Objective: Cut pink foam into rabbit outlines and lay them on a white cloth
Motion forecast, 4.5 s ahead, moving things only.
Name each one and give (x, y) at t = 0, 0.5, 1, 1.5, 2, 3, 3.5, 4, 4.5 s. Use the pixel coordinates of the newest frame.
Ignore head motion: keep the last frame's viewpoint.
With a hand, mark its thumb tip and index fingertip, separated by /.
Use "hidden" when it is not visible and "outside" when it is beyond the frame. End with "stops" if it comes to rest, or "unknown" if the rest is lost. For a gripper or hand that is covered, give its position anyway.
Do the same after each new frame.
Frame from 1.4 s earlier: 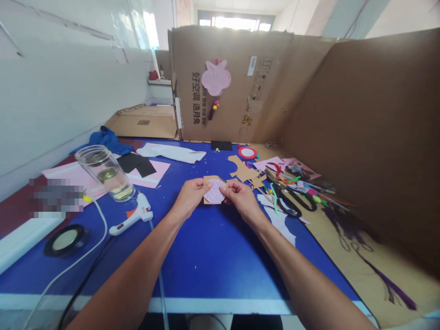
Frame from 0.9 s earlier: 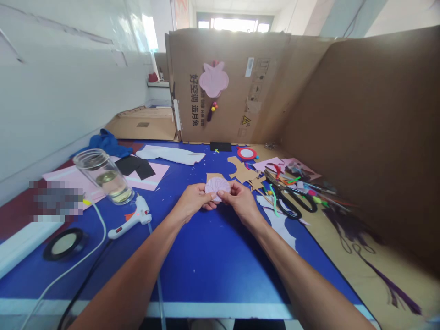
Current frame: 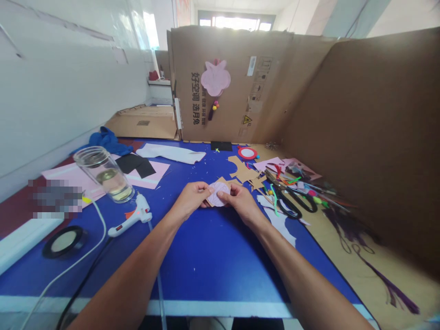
pink and white cutout on cardboard backing: (218, 192) (219, 193) (218, 198) (216, 201) (218, 196) (219, 193) (217, 190) stops
right hand: (217, 194)/(221, 193) (219, 189)/(227, 194) (218, 191)/(226, 195) (217, 193)/(224, 197) (220, 189)/(227, 195) (220, 189)/(225, 194) (221, 189)/(223, 191) (227, 185)/(226, 183) (221, 190)/(224, 184)

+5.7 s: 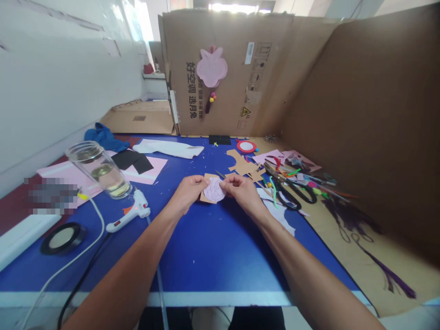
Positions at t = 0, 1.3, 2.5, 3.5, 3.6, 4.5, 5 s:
right hand: (219, 183)/(223, 186) (213, 196)/(208, 199) (218, 185)/(220, 179) (217, 184)/(219, 185) (217, 183)/(219, 185) (212, 188)/(218, 186) (214, 186)/(220, 187)

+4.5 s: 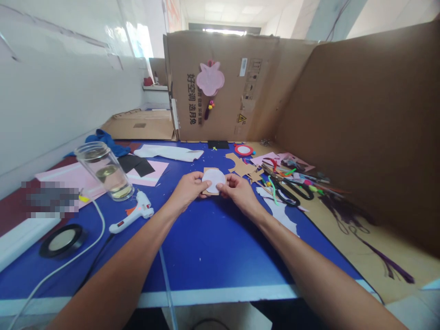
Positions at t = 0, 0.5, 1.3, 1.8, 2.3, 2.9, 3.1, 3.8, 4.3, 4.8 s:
pink and white cutout on cardboard backing: (213, 182) (213, 184) (214, 182) (214, 182) (213, 187) (211, 193) (213, 194) (212, 198) stops
left hand: (214, 183)/(211, 181) (214, 185)/(211, 185) (215, 190)/(213, 184) (215, 188)/(213, 183) (215, 188)/(214, 186) (215, 185)/(207, 189) (216, 186)/(207, 190) (215, 185)/(210, 191) stops
right hand: (216, 185)/(220, 184) (217, 184)/(222, 185) (216, 186)/(220, 182) (216, 185)/(221, 183) (215, 186)/(219, 185) (214, 186)/(218, 189) stops

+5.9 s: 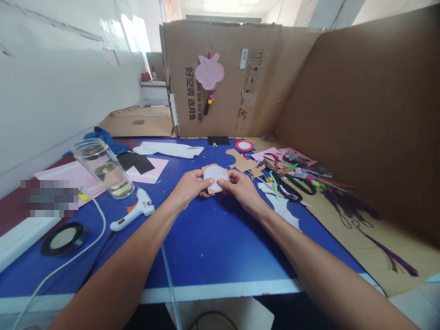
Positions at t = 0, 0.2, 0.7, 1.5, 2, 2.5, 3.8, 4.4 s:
pink and white cutout on cardboard backing: (215, 178) (214, 177) (213, 180) (215, 192) (215, 195) (216, 197) (212, 176) (218, 177)
left hand: (217, 181)/(214, 177) (216, 182)/(213, 178) (213, 178)/(207, 178) (218, 182)/(212, 187) (218, 184)/(214, 188) (216, 185)/(215, 189) (213, 182)/(211, 177) (207, 165)/(207, 170)
right hand: (217, 181)/(223, 182) (216, 182)/(221, 180) (216, 183)/(220, 183) (216, 181)/(220, 185) (217, 183)/(219, 187) (217, 185)/(221, 189) (225, 177)/(224, 166) (223, 175)/(227, 180)

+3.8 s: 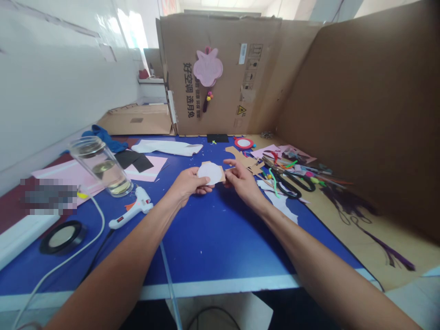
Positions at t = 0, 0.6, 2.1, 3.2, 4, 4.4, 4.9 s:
pink and white cutout on cardboard backing: (211, 174) (217, 175) (217, 181) (216, 182) (216, 185) (216, 187) (217, 190)
left hand: (212, 180)/(210, 175) (206, 163)/(206, 168) (216, 174)/(211, 178) (215, 178)/(211, 178) (216, 181)/(211, 183) (220, 179)/(210, 184) (220, 181)/(212, 187)
right hand: (224, 174)/(222, 164) (222, 173)/(226, 177) (219, 175)/(223, 178) (217, 178)/(225, 180) (217, 178)/(220, 179) stops

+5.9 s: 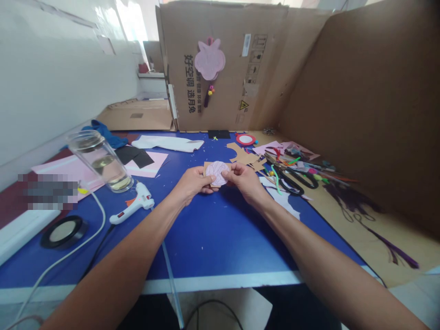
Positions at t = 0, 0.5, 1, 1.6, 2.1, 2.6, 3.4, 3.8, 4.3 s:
pink and white cutout on cardboard backing: (216, 175) (216, 173) (215, 174) (217, 174) (217, 175) (217, 171) (212, 172) (204, 166) (205, 166)
left hand: (218, 178)/(218, 175) (212, 173)/(213, 174) (213, 172)/(215, 171) (214, 173)/(212, 175) (216, 175)/(210, 179) (216, 176)/(212, 178) (214, 174)/(211, 175) (204, 167)/(202, 169) (204, 167)/(203, 169)
right hand: (220, 172)/(227, 175) (220, 174)/(224, 173) (218, 175)/(223, 176) (221, 172)/(225, 174) (220, 171)/(223, 175) (221, 169)/(225, 174) (222, 168)/(226, 172) (225, 172)/(226, 174) (231, 176)/(229, 174)

